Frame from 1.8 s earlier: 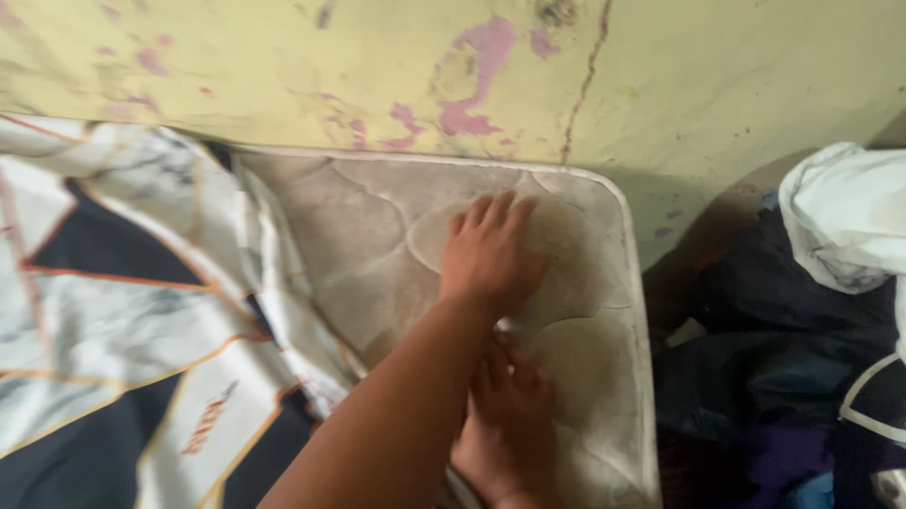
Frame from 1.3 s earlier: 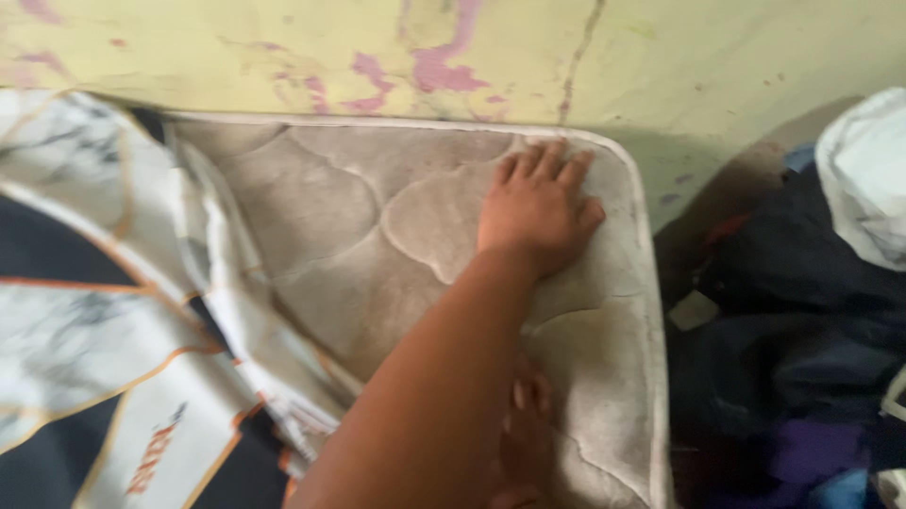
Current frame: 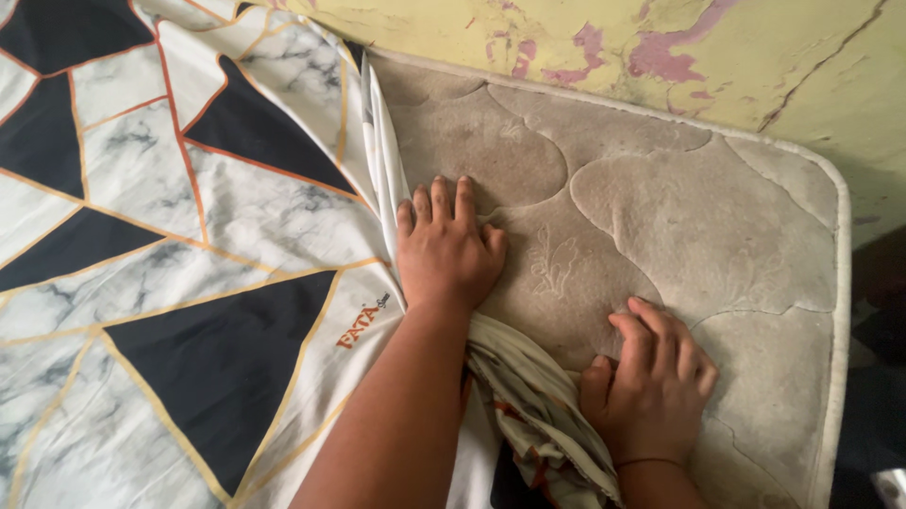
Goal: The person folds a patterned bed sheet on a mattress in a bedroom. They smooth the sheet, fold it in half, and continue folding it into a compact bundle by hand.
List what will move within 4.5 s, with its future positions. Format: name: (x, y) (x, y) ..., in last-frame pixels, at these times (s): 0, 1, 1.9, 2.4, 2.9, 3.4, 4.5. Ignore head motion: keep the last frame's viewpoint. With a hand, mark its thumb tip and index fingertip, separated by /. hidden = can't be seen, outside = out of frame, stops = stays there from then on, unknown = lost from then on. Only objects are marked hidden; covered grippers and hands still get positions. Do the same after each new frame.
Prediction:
white, black and orange geometric patterned bed sheet: (212, 262) (212, 262) (212, 262) (279, 182) (411, 181) (480, 200) (481, 211)
left hand: (486, 228)/(459, 176) (485, 228)/(457, 174) (482, 230)/(463, 177) (446, 327)/(462, 286) (657, 185)/(620, 184) (744, 133)/(696, 144) (769, 146)/(734, 155)
right hand: (606, 359)/(618, 317) (604, 360)/(619, 318) (698, 189)/(738, 144) (700, 195)/(742, 152) (702, 247)/(717, 216) (829, 279)/(838, 267) (755, 206)/(771, 226)

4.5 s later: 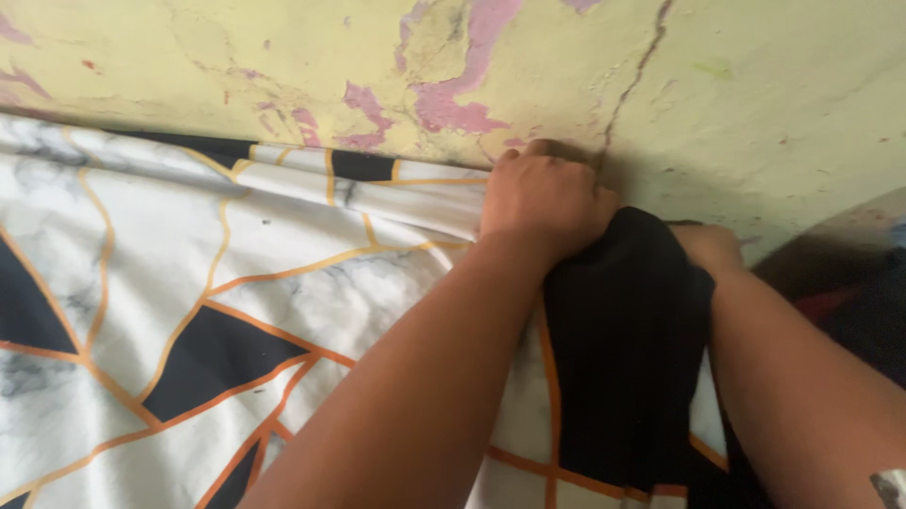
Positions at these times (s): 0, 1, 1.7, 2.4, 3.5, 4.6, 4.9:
white, black and orange geometric patterned bed sheet: (297, 318) (284, 338) (261, 317) (287, 342) (318, 312) (341, 317) (346, 318)
left hand: (605, 190)/(578, 200) (520, 180)/(514, 179) (539, 166)/(512, 168) (582, 247)/(562, 195) (590, 217)/(577, 175) (594, 197)/(599, 198) (609, 210)/(608, 167)
right hand: (642, 230)/(667, 246) (683, 216)/(706, 229) (659, 216)/(675, 225) (619, 247)/(640, 212) (611, 241)/(662, 203) (630, 245)/(648, 228) (637, 246)/(648, 241)

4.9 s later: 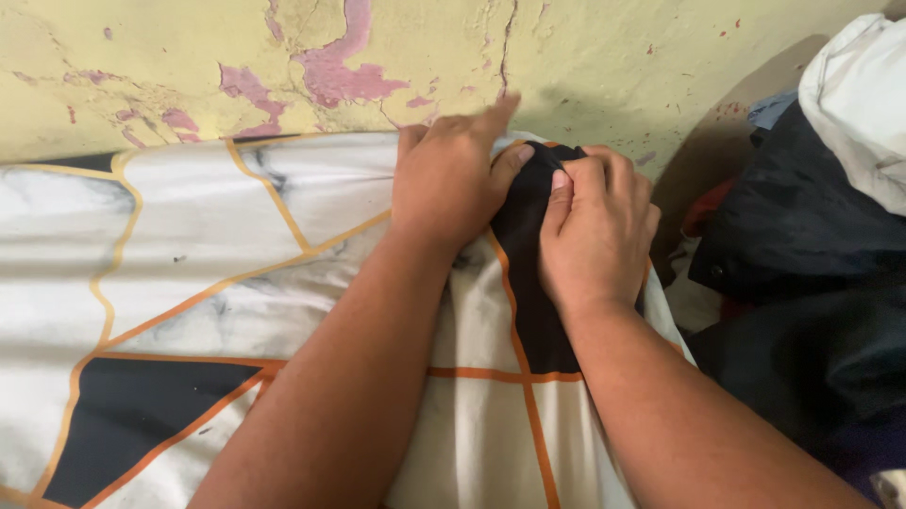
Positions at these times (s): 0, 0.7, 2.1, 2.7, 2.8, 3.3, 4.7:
white, black and orange geometric patterned bed sheet: (283, 325) (243, 350) (269, 336) (275, 344) (278, 343) (279, 343) (178, 443)
left hand: (525, 147)/(513, 108) (502, 132)/(489, 137) (531, 140)/(528, 132) (530, 151)/(514, 135) (531, 152)/(514, 129) (530, 145)/(526, 138) (510, 221)/(519, 176)
right hand: (559, 179)/(567, 172) (598, 151)/(596, 175) (593, 142)/(596, 168) (567, 159)/(589, 150) (568, 162)/(586, 150) (572, 149)/(588, 150) (540, 253)/(540, 197)

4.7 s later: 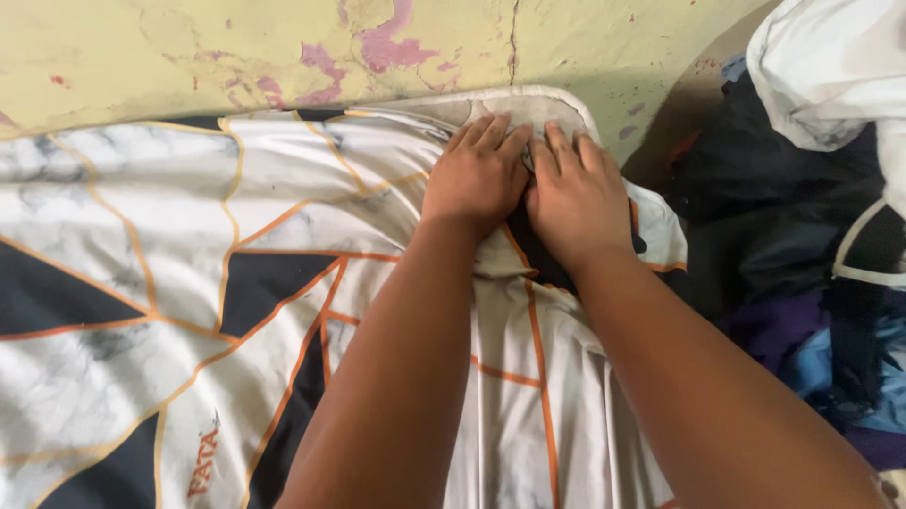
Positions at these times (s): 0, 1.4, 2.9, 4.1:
white, black and orange geometric patterned bed sheet: (297, 304) (313, 347) outside outside
left hand: (516, 159)/(523, 124) (505, 154)/(504, 101) outside unknown
right hand: (538, 182)/(538, 139) (526, 196)/(536, 153) outside unknown

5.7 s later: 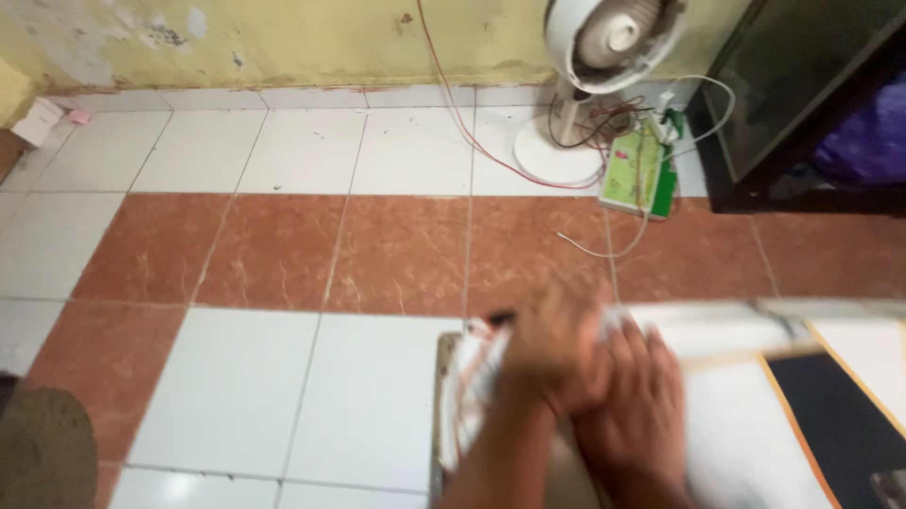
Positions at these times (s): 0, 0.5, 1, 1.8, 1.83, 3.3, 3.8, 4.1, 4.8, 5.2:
white, black and orange geometric patterned bed sheet: (722, 403) outside (658, 489) (607, 466) (605, 462) (617, 469) outside (632, 495) stops
left hand: (609, 339)/(598, 279) (570, 423)/(520, 363) (521, 328)/(497, 332) (508, 311)/(475, 285) (509, 311)/(476, 285) (523, 307)/(500, 299) (527, 347)/(471, 352) (525, 337)/(488, 338) (520, 338)/(497, 334) (521, 340)/(498, 337)
right hand: (586, 377)/(611, 334) (581, 420)/(604, 347) (539, 331)/(560, 311) (533, 297)/(555, 291) (532, 296)/(554, 289) (531, 291)/(548, 283) (543, 307)/(562, 305) (543, 305)/(557, 299) (539, 296)/(561, 305) (533, 306)/(550, 293)

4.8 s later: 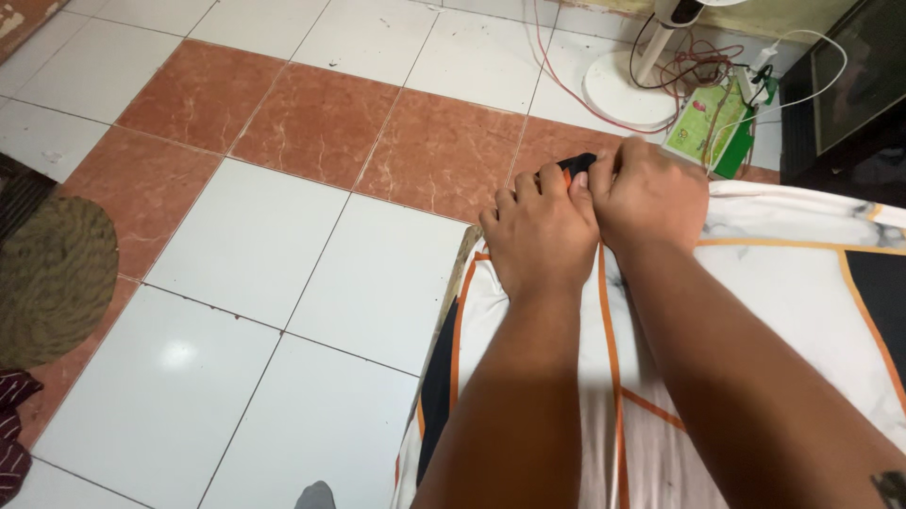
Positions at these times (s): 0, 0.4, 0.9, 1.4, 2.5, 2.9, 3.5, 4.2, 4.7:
left hand: (579, 178)/(552, 180) (579, 181)/(551, 185) (584, 186)/(552, 182) (584, 189)/(554, 180) (585, 191)/(543, 164) (581, 191)/(535, 149) (580, 189)/(543, 168) (579, 190)/(543, 186) (577, 192)/(554, 183)
right hand: (606, 152)/(624, 170) (595, 165)/(612, 165) (597, 169)/(606, 172) (616, 131)/(633, 147) (605, 140)/(620, 159) (604, 140)/(619, 164) (606, 137)/(619, 174) (600, 139)/(610, 170) (598, 137)/(602, 168)

